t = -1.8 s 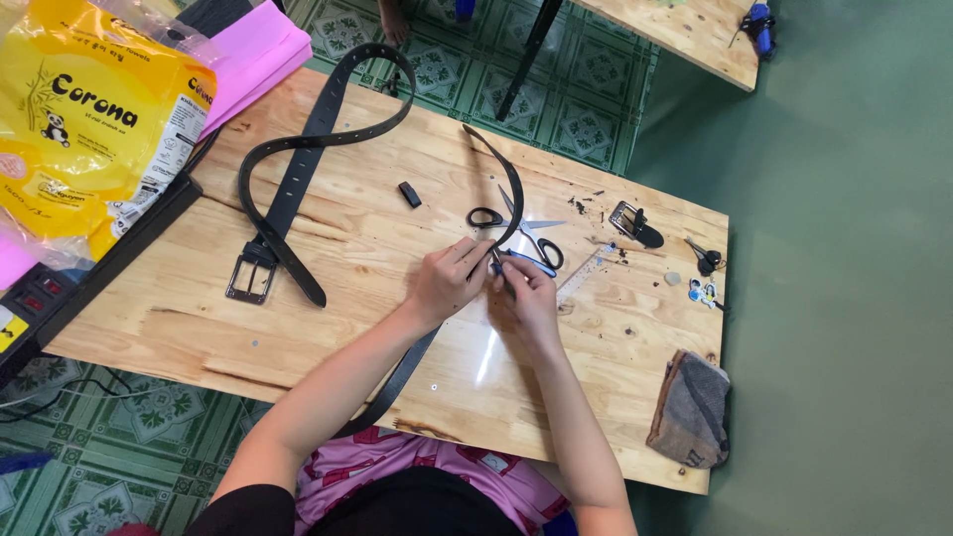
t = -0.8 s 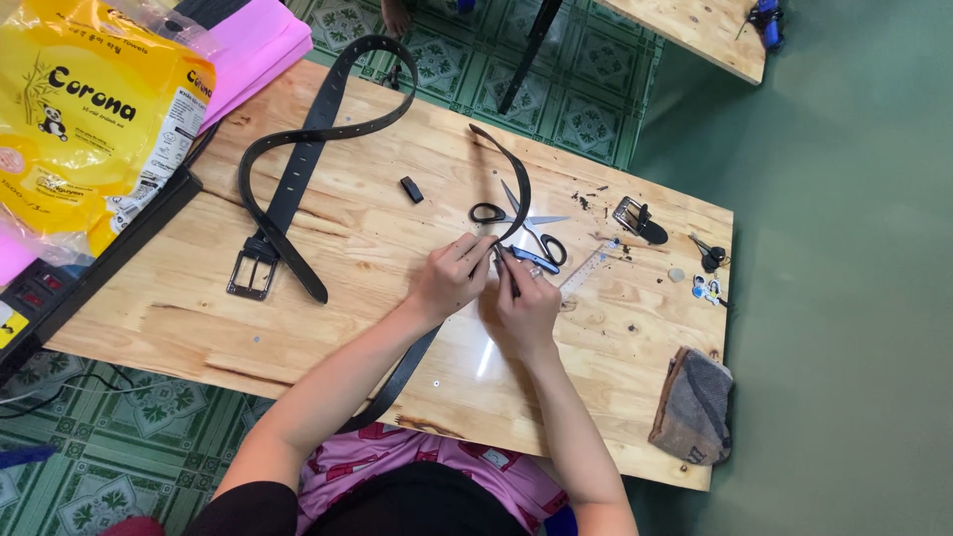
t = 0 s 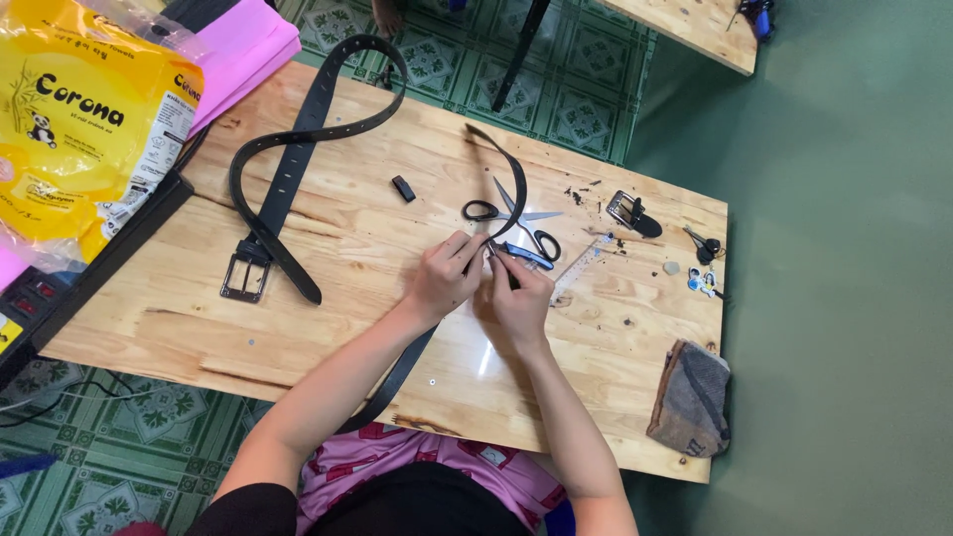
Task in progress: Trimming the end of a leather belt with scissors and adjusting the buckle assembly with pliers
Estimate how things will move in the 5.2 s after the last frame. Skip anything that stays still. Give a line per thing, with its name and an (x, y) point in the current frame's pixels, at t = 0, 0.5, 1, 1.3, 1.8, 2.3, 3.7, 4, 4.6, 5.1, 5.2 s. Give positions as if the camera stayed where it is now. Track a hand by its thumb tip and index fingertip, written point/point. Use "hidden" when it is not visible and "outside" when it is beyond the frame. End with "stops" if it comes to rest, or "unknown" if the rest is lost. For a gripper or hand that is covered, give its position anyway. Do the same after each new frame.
right hand: (491, 258)/(488, 254) (499, 260)/(498, 250) (498, 263)/(494, 255) (500, 260)/(492, 258) (494, 260)/(495, 258) (505, 260)/(494, 264) (499, 259)/(489, 267) (504, 264)/(497, 274) (503, 263)/(495, 266) stops

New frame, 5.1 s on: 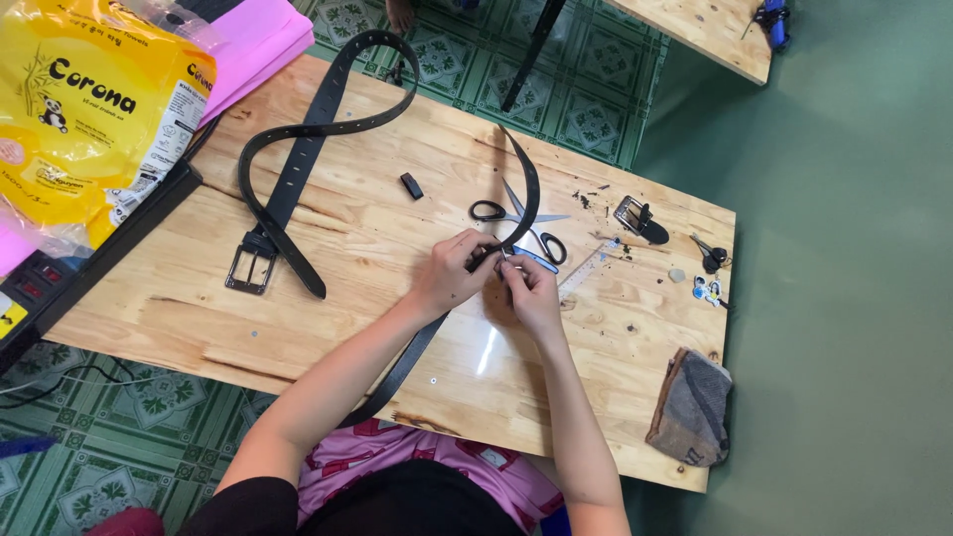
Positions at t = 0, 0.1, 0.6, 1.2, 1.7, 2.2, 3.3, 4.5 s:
left hand: (497, 252)/(498, 245) (495, 251)/(497, 244) (496, 242)/(497, 241) (486, 241)/(491, 237) (485, 238)/(490, 239) (475, 228)/(480, 234) (490, 245)/(492, 233) (483, 240)/(485, 232)
right hand: (507, 264)/(498, 267) (505, 262)/(498, 264) (516, 251)/(508, 249) stops

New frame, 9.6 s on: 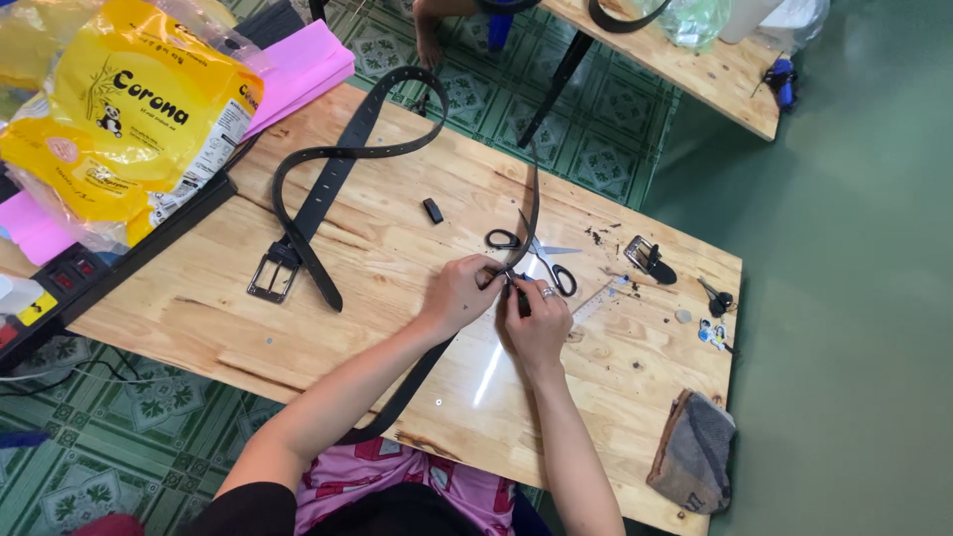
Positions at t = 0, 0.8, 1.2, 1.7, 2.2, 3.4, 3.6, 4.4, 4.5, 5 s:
left hand: (499, 279)/(501, 267) (501, 280)/(502, 269) (499, 281)/(502, 271) (498, 280)/(501, 266) (494, 269)/(498, 257) (499, 259)/(510, 254) (508, 279)/(514, 261) (515, 290)/(514, 259) (514, 292)/(515, 261) (508, 297)/(514, 268)
right hand: (514, 287)/(515, 285) (513, 289)/(512, 286) (512, 289)/(512, 286) (511, 288)/(510, 286) (514, 283)/(515, 279) (524, 277)/(524, 274) (529, 276)/(530, 272) (523, 282)/(520, 278) (522, 282)/(519, 279) (518, 291)/(513, 285)

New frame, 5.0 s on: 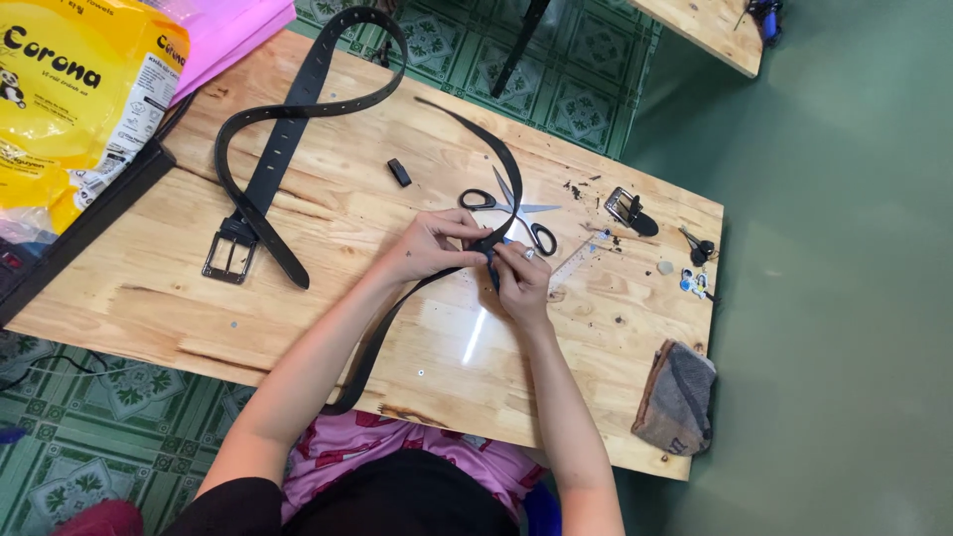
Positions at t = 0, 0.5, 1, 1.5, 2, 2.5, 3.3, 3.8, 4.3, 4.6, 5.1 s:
right hand: (497, 253)/(490, 247) (491, 249)/(487, 239) (493, 257)/(484, 253) (490, 264)/(481, 259) (486, 257)/(482, 257) (494, 256)/(485, 263) (493, 257)/(484, 259) (496, 245)/(491, 243) (495, 246)/(495, 242) (495, 252)/(488, 283) (494, 254)/(484, 262)

